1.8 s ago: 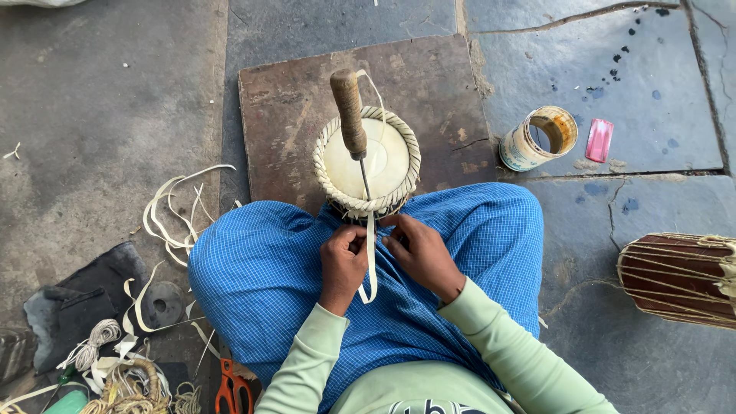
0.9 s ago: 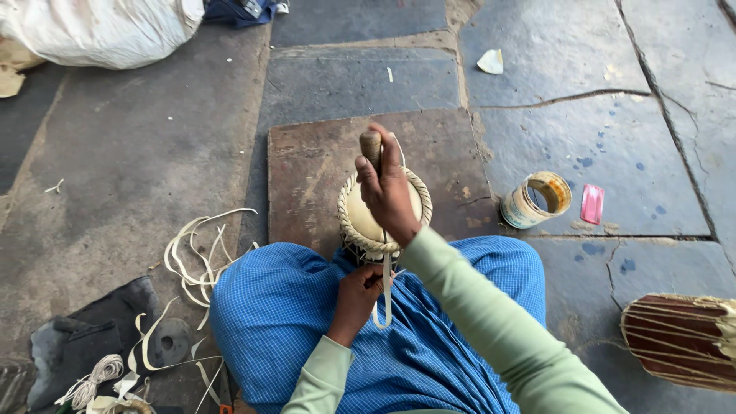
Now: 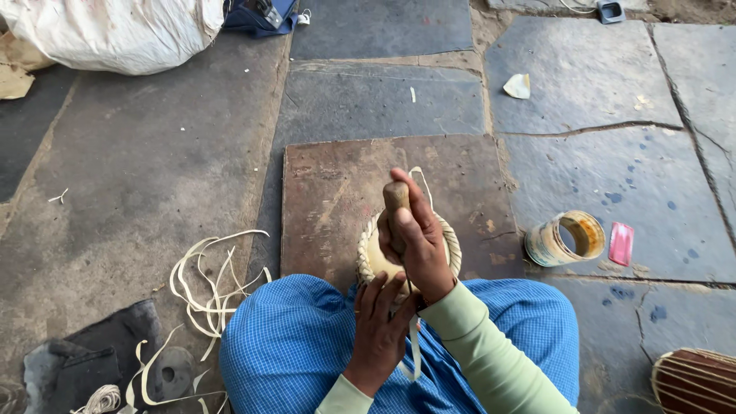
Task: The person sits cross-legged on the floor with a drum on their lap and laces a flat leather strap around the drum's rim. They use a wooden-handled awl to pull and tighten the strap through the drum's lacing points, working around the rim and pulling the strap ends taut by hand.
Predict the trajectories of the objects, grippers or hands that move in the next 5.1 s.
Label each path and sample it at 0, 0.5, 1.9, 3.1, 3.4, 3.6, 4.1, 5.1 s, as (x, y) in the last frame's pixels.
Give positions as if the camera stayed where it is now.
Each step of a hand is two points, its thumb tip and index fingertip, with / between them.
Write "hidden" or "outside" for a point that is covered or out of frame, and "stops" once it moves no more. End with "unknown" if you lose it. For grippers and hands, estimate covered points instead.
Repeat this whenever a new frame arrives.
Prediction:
small drum with braided rim: (379, 251) (409, 258) (417, 263) (418, 268) (427, 265) (421, 256) (427, 266) (430, 296)
wooden-handled awl: (398, 216) (474, 374) outside outside outside outside (559, 292) (384, 212)
flat cream leather strap: (415, 343) (415, 343) (464, 313) (438, 245) (463, 231) (444, 226) (438, 235) hidden
left hand: (415, 316)/(418, 294) (410, 309)/(421, 295) (415, 316)/(411, 306) (424, 315)/(412, 305) (425, 289)/(417, 278) (425, 283)/(424, 278) (428, 268)/(418, 261) (423, 268)/(424, 251)
right hand: (402, 213)/(403, 173) (526, 369)/(497, 373) (431, 302)/(430, 297) (467, 217)/(471, 223) (463, 359)/(458, 355) outside (589, 273)/(573, 217) (384, 171)/(373, 127)

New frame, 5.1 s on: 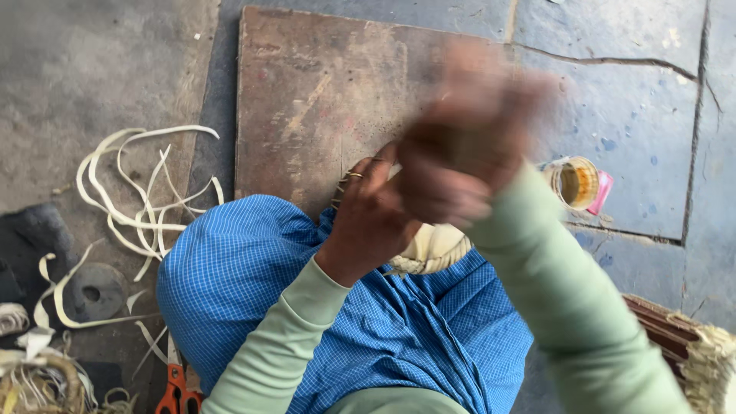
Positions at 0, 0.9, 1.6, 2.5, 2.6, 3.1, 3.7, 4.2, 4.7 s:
small drum with braided rim: (428, 241) (419, 210) (419, 206) (424, 200) (424, 201) (429, 201) (423, 203) (451, 225) (486, 262)
wooden-handled awl: (466, 155) (561, 333) (568, 337) (509, 343) (497, 355) (500, 327) outside stops
flat cream leather strap: hidden (435, 142) (435, 142) (435, 142) (435, 142) (435, 142) (601, 247) (523, 370) (559, 207)
left hand: (425, 208)/(431, 188) (416, 206)/(410, 202) (416, 205)/(406, 201) (412, 199)/(403, 198) (416, 200)/(407, 197) (418, 203)/(414, 196) (473, 274)/(482, 266) (494, 291)/(516, 290) (561, 355)/(525, 318)
right hand: (481, 69)/outside (612, 376)/(570, 329) (610, 364)/(579, 321) (521, 379)/(514, 343) (518, 375)/(512, 338) (495, 362)/(494, 323) (519, 315)/(482, 313) outside (539, 314)/(521, 306)

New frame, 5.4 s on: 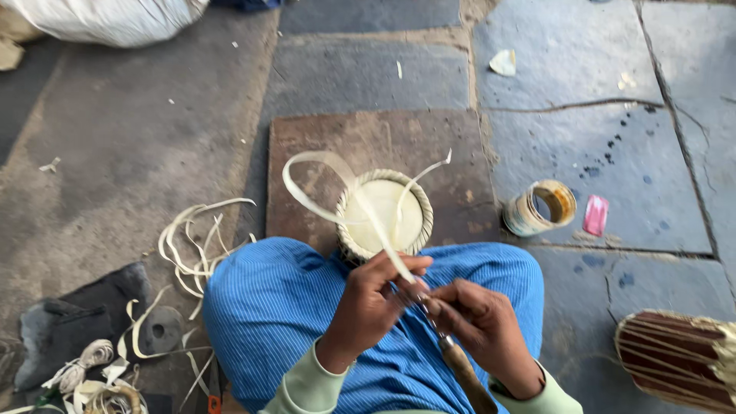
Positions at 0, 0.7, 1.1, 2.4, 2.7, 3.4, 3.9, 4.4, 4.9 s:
small drum with braided rim: (384, 216) (385, 219) (387, 219) (388, 219) (388, 217) (395, 214) stops
wooden-handled awl: (455, 359) (449, 354) (448, 352) (398, 357) stops
flat cream leather strap: (351, 190) (359, 181) (371, 188) (398, 177) (434, 292) (398, 260) (397, 263) (395, 256) (402, 298)
left hand: (419, 277)/(420, 274) (377, 249)/(364, 256) (375, 250)/(368, 252) (390, 260)/(388, 249) (390, 261)/(387, 247) (382, 205)/(397, 191) (373, 265)/(376, 248) (390, 207)/(394, 204) (390, 215)/(383, 213)
right hand: (435, 308)/(433, 305) (437, 374)/(427, 329) (436, 368)/(425, 333) (422, 302)/(422, 276) (492, 323)/(491, 317) (409, 271)/(413, 265) (415, 288)/(411, 288) (401, 300)/(395, 296) (398, 341)/(380, 330)

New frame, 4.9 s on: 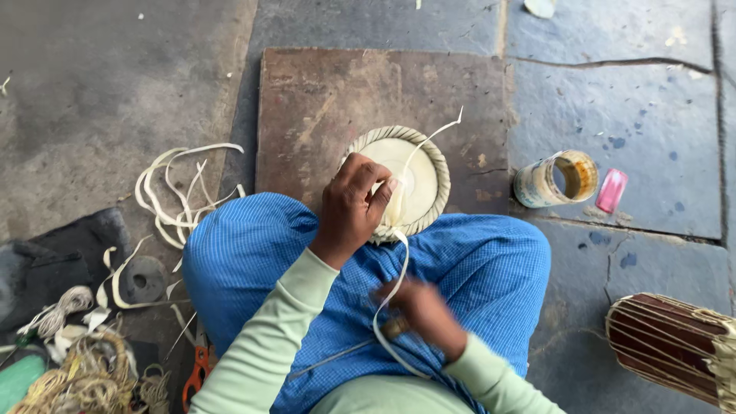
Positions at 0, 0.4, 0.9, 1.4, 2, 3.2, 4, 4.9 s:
small drum with braided rim: (405, 182) (411, 187) (407, 182) (404, 180) (401, 177) (396, 182) (393, 184) (390, 185)
wooden-handled awl: (385, 332) (385, 332) (385, 332) (385, 332) (385, 332) (506, 321) (456, 149) (467, 265)
flat cream leather strap: (400, 270) (428, 269) (420, 289) (402, 242) (409, 244) (466, 284) (421, 287) (421, 287)
left hand: (395, 180)/(388, 177) (395, 194)/(403, 188) (408, 206)/(400, 185) (411, 199)/(398, 196) (414, 195)/(398, 191) (398, 244)/(393, 224) (403, 250)/(394, 233) (411, 253)/(404, 232)
right hand: (391, 311)/(373, 297) (461, 293)/(464, 312) (445, 272)/(435, 260) (405, 251)/(400, 268) (413, 244)/(403, 253) (514, 328)/(509, 300) (550, 121)/(557, 116) (527, 307)/(548, 272)

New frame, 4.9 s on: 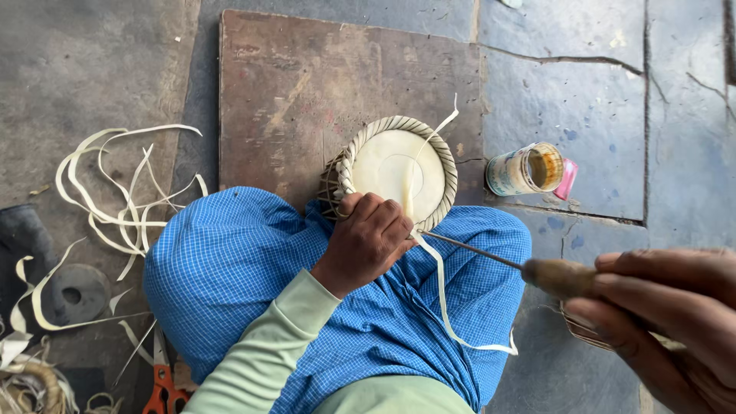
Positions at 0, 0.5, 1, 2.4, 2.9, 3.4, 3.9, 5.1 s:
small drum with braided rim: (394, 176) (392, 174) (393, 173) (403, 170) (408, 175) (405, 178) (405, 174) (419, 185)
wooden-handled awl: (552, 276) (548, 319) (552, 307) (450, 327) (477, 364) stops
flat cream leather strap: (443, 293) (443, 293) (443, 293) (443, 293) (436, 267) (421, 260) (420, 256) (486, 249)
left hand: (412, 247)/(409, 225) (416, 244)/(412, 226) (415, 242)/(414, 227) (411, 236)/(411, 228) (401, 236)/(402, 227) (391, 234)/(392, 224) (404, 185)/(391, 175) (456, 268)/(447, 257)
right hand: (569, 306)/(596, 272) (582, 366)/(539, 319) (581, 354)/(554, 300) (464, 326)/(448, 306) (413, 250)/(416, 243) (397, 259)/(403, 261) (407, 287)/(407, 275) (478, 282)/(467, 270)

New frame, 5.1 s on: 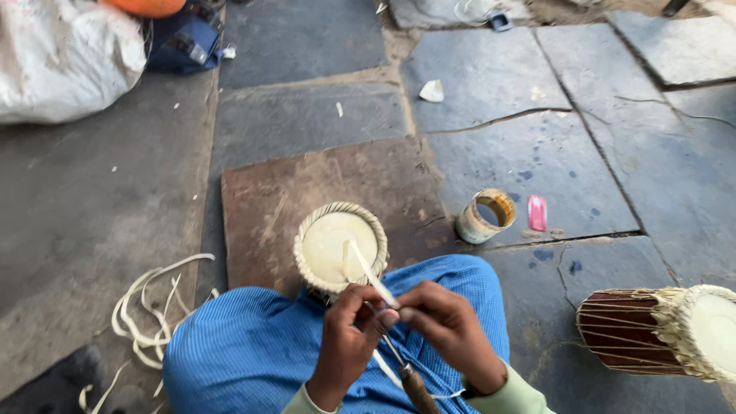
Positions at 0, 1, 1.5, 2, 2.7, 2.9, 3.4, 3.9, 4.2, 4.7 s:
small drum with braided rim: (340, 248) (340, 251) (339, 250) (341, 251) (341, 248) (346, 248) (336, 255) (340, 272) (338, 274) (349, 280)
wooden-handled awl: (412, 381) (413, 385) (414, 385) (413, 384) (415, 386) (442, 364) (420, 398) stops
flat cream leather strap: (370, 276) (366, 322) (365, 321) (367, 323) (371, 321) (395, 339) (379, 338) (361, 336) (382, 349) (384, 351)
left hand: (387, 305)/(381, 299) (330, 278)/(323, 284) (336, 279)/(329, 286) (332, 280)/(325, 286) (355, 284)/(345, 285) (352, 282)/(345, 281) (346, 296)/(344, 294) (352, 320)/(349, 317) (345, 324)/(341, 321) (354, 347)/(349, 322)
right hand: (407, 312)/(399, 305) (388, 377)/(378, 356) (389, 378)/(379, 358) (389, 378)/(379, 359) (400, 371)/(374, 360) (456, 391)/(442, 357) (414, 355)/(405, 341) (374, 334)/(362, 344) (424, 366)/(425, 371) (408, 344)/(402, 349)

